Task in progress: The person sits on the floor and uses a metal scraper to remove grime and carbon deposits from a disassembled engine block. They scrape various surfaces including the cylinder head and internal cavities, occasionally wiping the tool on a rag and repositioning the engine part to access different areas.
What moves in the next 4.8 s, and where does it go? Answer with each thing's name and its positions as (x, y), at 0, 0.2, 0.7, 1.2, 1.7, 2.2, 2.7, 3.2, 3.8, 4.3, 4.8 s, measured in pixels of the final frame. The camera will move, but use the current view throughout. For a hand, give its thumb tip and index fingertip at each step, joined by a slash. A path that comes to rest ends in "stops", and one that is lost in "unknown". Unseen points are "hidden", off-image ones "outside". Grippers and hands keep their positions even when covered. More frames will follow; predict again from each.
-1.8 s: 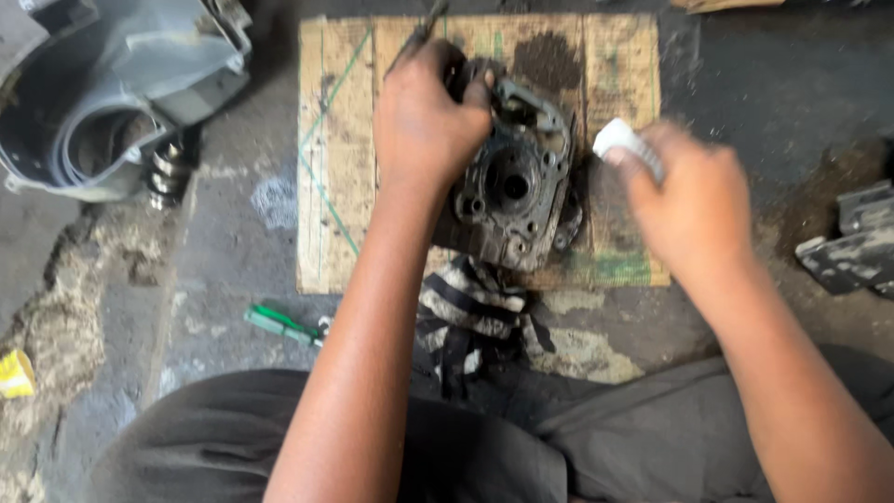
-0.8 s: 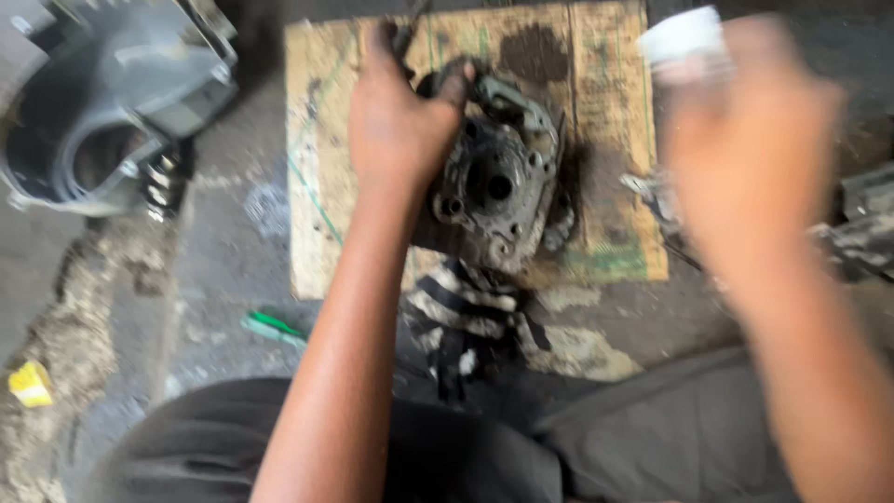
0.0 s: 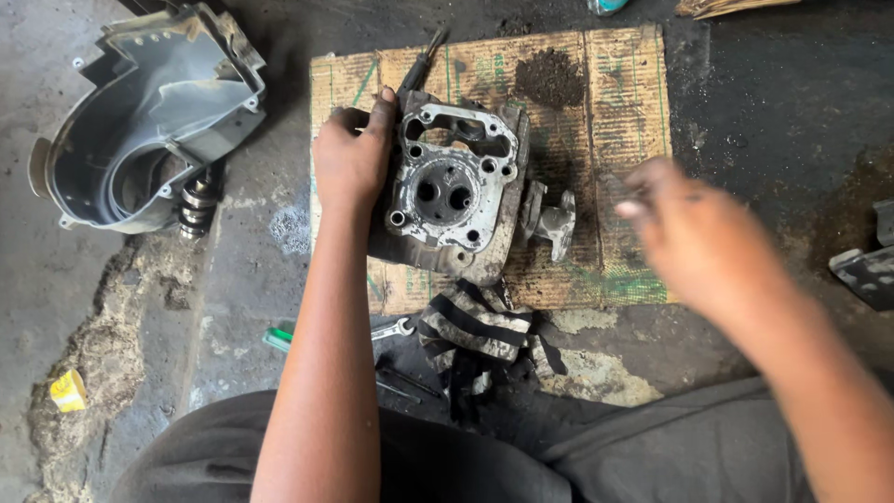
flat metal scraper: (636, 193) (523, 254) (560, 233) (617, 126) (602, 167) (551, 215) (551, 220) (552, 204) (541, 192) (543, 175) (541, 187)
right hand: (637, 213)/(638, 191) (543, 259)/(545, 260) (591, 262)/(578, 259) (628, 152)/(612, 170) (622, 197)/(612, 185) (561, 232)/(552, 223) (568, 234)/(556, 225) (567, 218)/(555, 211) (553, 205)/(550, 209) (561, 179)/(566, 183) (555, 186)/(560, 201)

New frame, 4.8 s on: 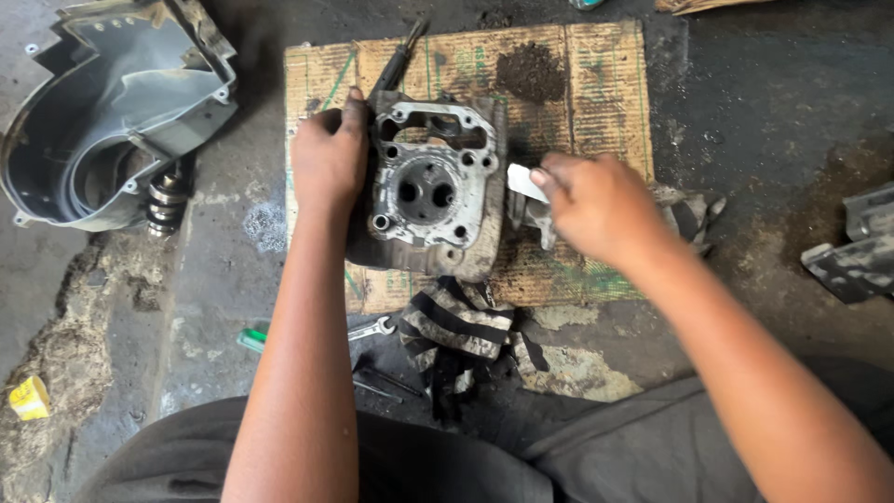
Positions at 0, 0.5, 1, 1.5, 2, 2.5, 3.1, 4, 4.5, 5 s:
flat metal scraper: (528, 183) (565, 154) (532, 187) (525, 204) (598, 135) (527, 189) (528, 184) (570, 161) (540, 184) (589, 139)
left hand: (356, 94)/(350, 124) (357, 93)/(350, 122) (353, 91)/(354, 136) (363, 93)/(352, 118) stops
right hand: (542, 182)/(547, 197) (586, 156)/(576, 159) (554, 188)/(558, 200) (539, 203)/(539, 211) (609, 139)/(597, 157) (557, 191)/(547, 196) (548, 181)/(548, 191) (564, 182)/(565, 176) (555, 185)/(566, 200) (598, 146)/(591, 138)

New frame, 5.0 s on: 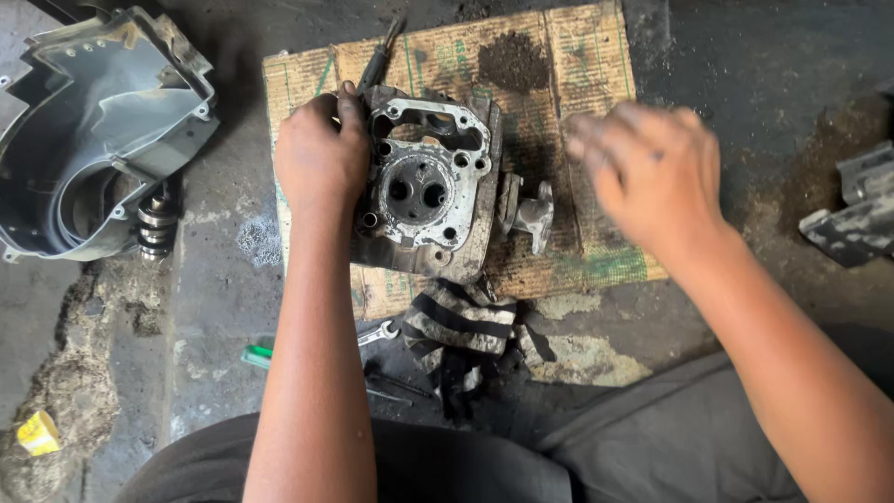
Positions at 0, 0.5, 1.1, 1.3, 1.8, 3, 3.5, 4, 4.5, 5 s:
flat metal scraper: (574, 131) (555, 220) (553, 222) (536, 212) (557, 215) (532, 212) (539, 213) (550, 206) (549, 240) (566, 240)
left hand: (348, 87)/(339, 113) (351, 88)/(344, 115) (348, 88)/(344, 113) (351, 90)/(342, 119) (347, 94)/(343, 120) (350, 95)/(341, 129) (346, 94)/(340, 117) (348, 92)/(346, 131) (346, 89)/(338, 119) (351, 81)/(339, 121)
right hand: (583, 138)/(576, 130) (578, 222)/(573, 221) (590, 230)/(580, 223) (558, 226)/(555, 216) (573, 227)/(567, 219) (563, 209)/(537, 206) (615, 238)/(587, 228) (576, 212)/(569, 207) (587, 248)/(572, 243) (594, 267)/(577, 244)

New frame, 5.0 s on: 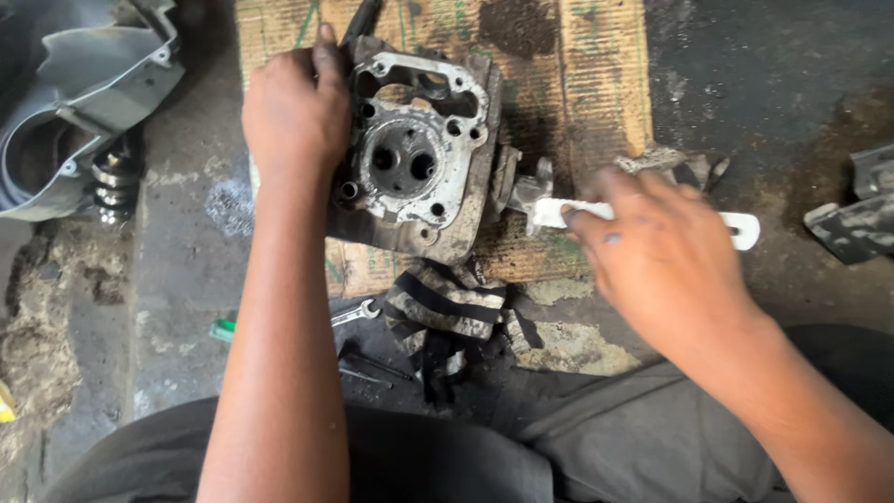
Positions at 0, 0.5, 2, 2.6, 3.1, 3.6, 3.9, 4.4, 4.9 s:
flat metal scraper: (566, 212) (543, 196) (561, 205) (535, 192) (556, 212) (544, 196) (539, 198) (538, 199) (546, 209)
left hand: (326, 25)/(315, 75) (332, 32)/(319, 74) (325, 31)/(319, 79) (322, 37)/(316, 72) (323, 41)/(317, 81) (325, 40)/(320, 74) (315, 37)/(308, 82) stops
right hand: (595, 243)/(578, 217) (561, 230)/(551, 201) (584, 243)/(570, 210) (565, 256)/(545, 206) (574, 273)/(552, 217) (557, 236)/(545, 203) (570, 253)/(549, 205) (557, 244)/(550, 213) (564, 225)/(555, 210)

